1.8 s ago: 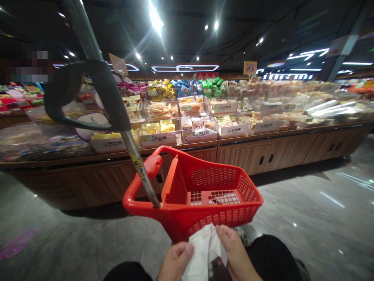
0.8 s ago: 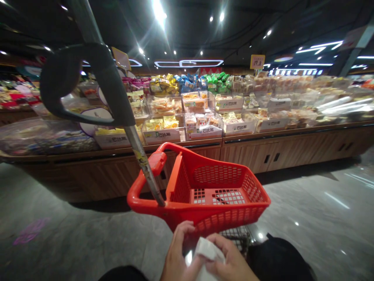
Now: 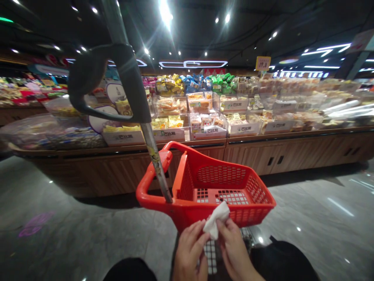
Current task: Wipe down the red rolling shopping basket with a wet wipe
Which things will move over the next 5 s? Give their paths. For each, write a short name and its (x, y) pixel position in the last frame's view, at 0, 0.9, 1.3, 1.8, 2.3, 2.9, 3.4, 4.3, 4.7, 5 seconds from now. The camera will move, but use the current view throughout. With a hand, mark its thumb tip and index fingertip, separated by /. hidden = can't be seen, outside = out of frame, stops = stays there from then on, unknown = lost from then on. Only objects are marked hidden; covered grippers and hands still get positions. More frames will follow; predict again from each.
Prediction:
red rolling shopping basket: (211, 193) (210, 194) (209, 193) (209, 192) (208, 192) (209, 192) (207, 192) (205, 193) (203, 193) (201, 192)
white wet wipe: (216, 219) (179, 204) (182, 204) (190, 203) (206, 201) (217, 203) (210, 206) (224, 208) (216, 207) (239, 213)
left hand: (198, 250)/(208, 238) (172, 202)/(167, 197) (169, 200)/(165, 196) (175, 203)/(165, 197) (174, 202)/(164, 197) (188, 216)/(194, 208) (195, 203)/(195, 200) (189, 204)/(188, 201) (186, 204)/(185, 201) (184, 204)/(182, 202)
right hand: (218, 218)/(213, 216) (186, 218)/(176, 199) (190, 218)/(182, 198) (198, 218)/(189, 200) (214, 216)/(205, 201) (221, 206)/(212, 196) (213, 207)/(208, 203) (226, 213)/(218, 206) (219, 211)/(213, 208) (241, 211)/(235, 211)

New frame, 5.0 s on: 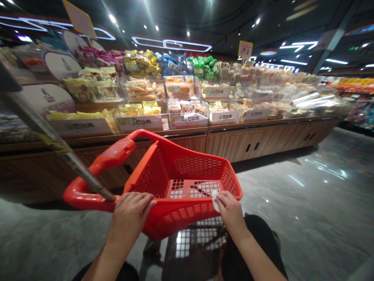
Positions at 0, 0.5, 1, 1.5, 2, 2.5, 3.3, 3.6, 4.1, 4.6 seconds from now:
red rolling shopping basket: (179, 184) (178, 184) (178, 184) (174, 183) (173, 183) (173, 182) (172, 183) (170, 184) (167, 184) (167, 184)
white wet wipe: (216, 201) (187, 199) (202, 201) (219, 200) (227, 200) (230, 202) (222, 203) (226, 199) (222, 212) (222, 209)
left hand: (155, 201)/(154, 198) (152, 200)/(150, 197) (182, 204)/(183, 195) (189, 201)/(187, 200) (188, 201)/(186, 200) (186, 202)/(184, 200) (182, 204)/(182, 201) (178, 207)/(178, 204) (170, 211)/(172, 208) (170, 213)/(171, 209)
right hand: (217, 198)/(212, 199) (194, 206)/(185, 197) (209, 208)/(198, 199) (226, 206)/(217, 199) (231, 208)/(222, 198) (238, 209)/(229, 199) (227, 215)/(216, 199) (233, 205)/(224, 197) (227, 217)/(221, 213) (229, 212)/(222, 208)

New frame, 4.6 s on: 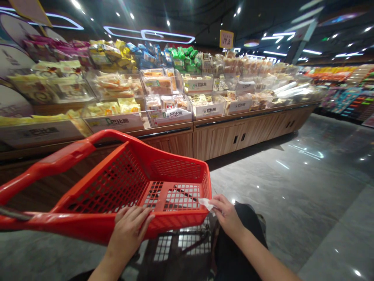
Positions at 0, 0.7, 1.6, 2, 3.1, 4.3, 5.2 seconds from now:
red rolling shopping basket: (146, 187) (143, 188) (141, 193) (141, 196) (143, 197) (137, 200) (138, 203)
white wet wipe: (206, 204) (200, 196) (202, 199) (201, 219) (204, 218) (200, 193) (198, 196)
left hand: (151, 217)/(152, 212) (195, 223)/(189, 225) (197, 232)/(192, 233) (199, 240)/(192, 240) (198, 257)/(190, 258) (187, 262)/(176, 262) (193, 244)/(190, 249)
right hand: (214, 206)/(206, 203) (206, 201)/(199, 198) (208, 203)/(202, 201) (208, 219)/(201, 218) (211, 219)/(203, 219) (206, 196)/(201, 197) (200, 200)/(201, 202)

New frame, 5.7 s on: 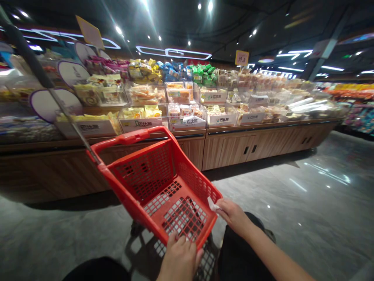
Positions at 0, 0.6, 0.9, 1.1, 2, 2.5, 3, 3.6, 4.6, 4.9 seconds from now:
red rolling shopping basket: (167, 192) (170, 189) (172, 188) (173, 188) (172, 188) (172, 189) (172, 188) (172, 189) (169, 189) (168, 189)
white wet wipe: (213, 205) (199, 223) (208, 210) (201, 221) (209, 219) (208, 226) (205, 229) (201, 221) (193, 222) (194, 211)
left hand: (199, 247)/(195, 254) (194, 232)/(192, 238) (194, 230)/(191, 238) (194, 230)/(191, 237) (186, 239)/(181, 247) (179, 243)/(173, 251) (175, 244)/(169, 250) (202, 231)/(198, 238) (193, 240)/(188, 248) (193, 240)/(188, 247)
right hand: (217, 210)/(215, 213) (209, 227)/(199, 220) (217, 217)/(208, 209) (210, 228)/(200, 218) (216, 224)/(207, 220) (215, 228)/(206, 224) (212, 231)/(203, 230) (207, 222)/(200, 221) (202, 228)/(191, 219) (202, 216)/(191, 210)

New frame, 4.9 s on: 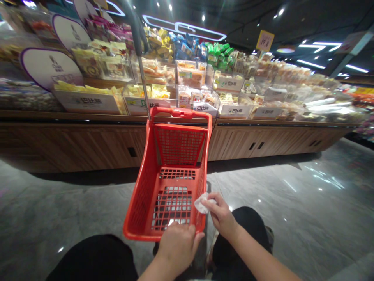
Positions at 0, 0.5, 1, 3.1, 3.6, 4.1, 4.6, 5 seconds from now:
red rolling shopping basket: (175, 177) (174, 176) (171, 178) (170, 184) (168, 184) stops
white wet wipe: (202, 204) (202, 209) (202, 191) (200, 186) (198, 191) (204, 177) (195, 186) (204, 173)
left hand: (199, 232)/(192, 237) (199, 232)/(192, 238) (193, 239)/(187, 244) (174, 261)/(163, 261) unknown
right hand: (210, 210)/(200, 203) (210, 213)/(199, 210) (208, 196)/(198, 191) (204, 191)/(194, 184) (202, 195)/(193, 193) (206, 178)/(204, 176) (199, 193)/(191, 186) (206, 179)/(199, 175)

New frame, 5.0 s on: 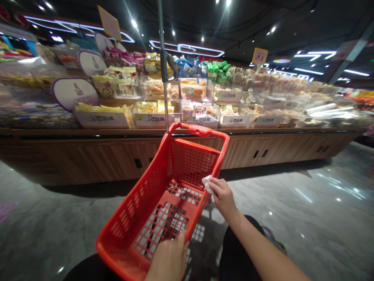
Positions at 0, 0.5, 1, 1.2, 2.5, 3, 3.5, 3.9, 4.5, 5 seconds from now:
red rolling shopping basket: (172, 197) (170, 198) (172, 200) (176, 198) (170, 197) (167, 197) (165, 197) (163, 195) (161, 193) (160, 193)
white wet wipe: (208, 183) (204, 187) (205, 196) (203, 201) (200, 194) (212, 177) (208, 180) (203, 186) (212, 181) (217, 180)
left hand: (180, 242)/(183, 237) (176, 245)/(181, 240) (171, 249)/(178, 246) (172, 244)/(179, 239) (158, 239)/(159, 240) (149, 231)/(155, 225) (187, 200)/(182, 205) (181, 202)/(176, 208) (174, 203)/(169, 210) (170, 205)/(165, 211)
right hand: (211, 190)/(204, 185) (207, 194)/(199, 189) (208, 203)/(199, 196) (207, 208)/(197, 199) (202, 197)/(194, 191) (214, 181)/(207, 174) (211, 185)/(204, 177) (210, 191)/(200, 180) (220, 186)/(210, 174) (224, 185)/(214, 173)

